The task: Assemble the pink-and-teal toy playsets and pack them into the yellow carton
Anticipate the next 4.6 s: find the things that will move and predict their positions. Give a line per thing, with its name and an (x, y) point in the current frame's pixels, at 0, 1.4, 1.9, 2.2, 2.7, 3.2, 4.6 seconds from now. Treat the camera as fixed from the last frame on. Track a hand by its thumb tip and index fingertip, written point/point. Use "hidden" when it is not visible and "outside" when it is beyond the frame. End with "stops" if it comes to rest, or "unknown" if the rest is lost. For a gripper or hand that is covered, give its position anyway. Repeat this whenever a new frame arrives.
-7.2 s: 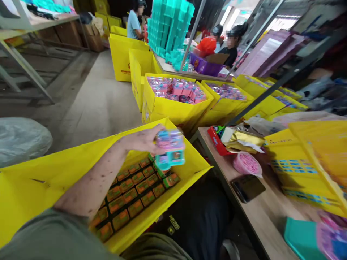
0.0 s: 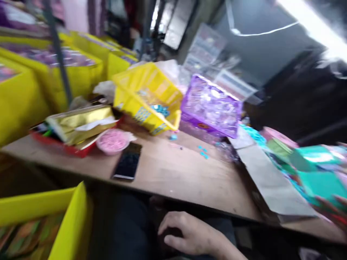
clear plastic lid: hidden hidden (255, 142) (211, 147) (205, 154) (206, 151) (202, 159)
right hand: (169, 245)/(158, 237) (254, 167)/(244, 165) (245, 142)/(254, 141) (215, 146)/(212, 137) (204, 149)/(200, 142) (201, 147)/(198, 138) (196, 158)/(192, 150)

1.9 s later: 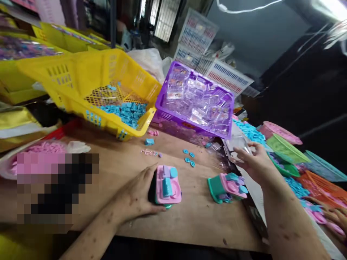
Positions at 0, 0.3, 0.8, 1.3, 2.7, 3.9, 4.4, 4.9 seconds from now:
pink-and-teal toy playset: (167, 186) (165, 187) (163, 186) hidden (163, 186) (147, 180) (131, 176) (131, 176)
pink-and-teal toy playset: (227, 188) (227, 188) (227, 188) (227, 188) (227, 188) (227, 188) (227, 188) (184, 195)
clear plastic lid: (239, 147) (177, 160) (173, 169) (167, 168) (166, 178) (149, 170) (133, 167) (133, 167)
right hand: (225, 148)/(238, 145) (176, 162)/(180, 146) (168, 163)/(168, 151) (158, 165)/(156, 150) (155, 178)/(153, 164) (186, 171)/(190, 157) (215, 186)/(212, 165) (235, 161)/(224, 156)

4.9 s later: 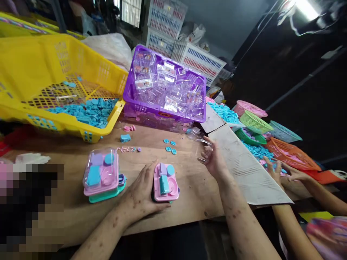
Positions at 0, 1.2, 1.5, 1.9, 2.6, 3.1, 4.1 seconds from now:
pink-and-teal toy playset: (165, 183) (171, 179) (172, 179) (171, 178) (170, 180) (169, 183) (170, 186)
clear plastic lid: (204, 150) (156, 175) (168, 176) stops
right hand: (208, 141)/(200, 139) (146, 187)/(149, 158) (159, 176)/(155, 160) (159, 178)/(154, 162) (160, 181)/(155, 164) (162, 181)/(158, 166) (165, 181)/(164, 173)

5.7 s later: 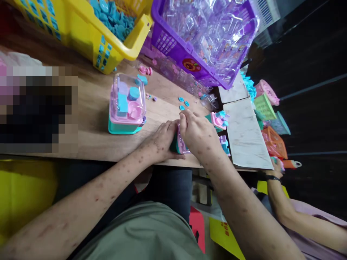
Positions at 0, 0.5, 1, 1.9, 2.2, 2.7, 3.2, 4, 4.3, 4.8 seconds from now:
pink-and-teal toy playset: (182, 139) (184, 138) (136, 115) (132, 105) stops
pink-and-teal toy playset: (224, 145) (224, 145) (215, 150) (175, 141) (175, 139) (176, 137) (179, 135) (181, 132) stops
clear plastic lid: (185, 136) (190, 132) (138, 103) (133, 93) stops
clear plastic lid: hidden hidden hidden (214, 101) (211, 99) (226, 96) (198, 130) (218, 133) (188, 123) (186, 122)
left hand: (181, 156)/(183, 123) (180, 154)/(182, 116) (138, 118)/(156, 87) (171, 155)/(177, 120) (173, 153)/(177, 119) (176, 154)/(177, 118) (182, 154)/(179, 119) (182, 152)/(175, 113) (179, 152)/(176, 116) (179, 151)/(177, 117)
right hand: (181, 115)/(177, 118) (192, 120)/(195, 108) (219, 138)/(233, 128) (209, 90)/(210, 93) (213, 90)/(212, 93) (242, 77)/(235, 80) (193, 89)/(187, 105) (219, 124)/(223, 115) (177, 114)/(181, 109) (175, 114)/(178, 108)

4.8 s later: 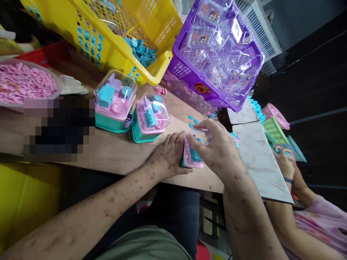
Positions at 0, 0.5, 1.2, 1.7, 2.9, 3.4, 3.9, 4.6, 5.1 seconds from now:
pink-and-teal toy playset: (192, 152) (192, 151) (195, 152) (194, 152) (195, 151) (190, 154) (197, 166) (182, 140) (181, 137)
clear plastic lid: (200, 143) (201, 144) (201, 147) (200, 148) (197, 147) (196, 149) (203, 164) (183, 131) (182, 128)
left hand: (189, 171)/(189, 136) (190, 170)/(187, 134) (191, 171)/(187, 136) (190, 171)/(188, 137) (199, 171)/(191, 132) (177, 136)/(179, 116) (183, 162)/(186, 156) (187, 146)/(202, 125) (196, 179)/(214, 150)
right hand: (190, 134)/(193, 129) (191, 136)/(195, 132) (191, 138)/(196, 135) (189, 140)/(195, 136) (204, 139)/(197, 132) (201, 157)/(203, 135) (210, 184)/(208, 149) (219, 138)/(216, 120) (226, 158)/(228, 141)

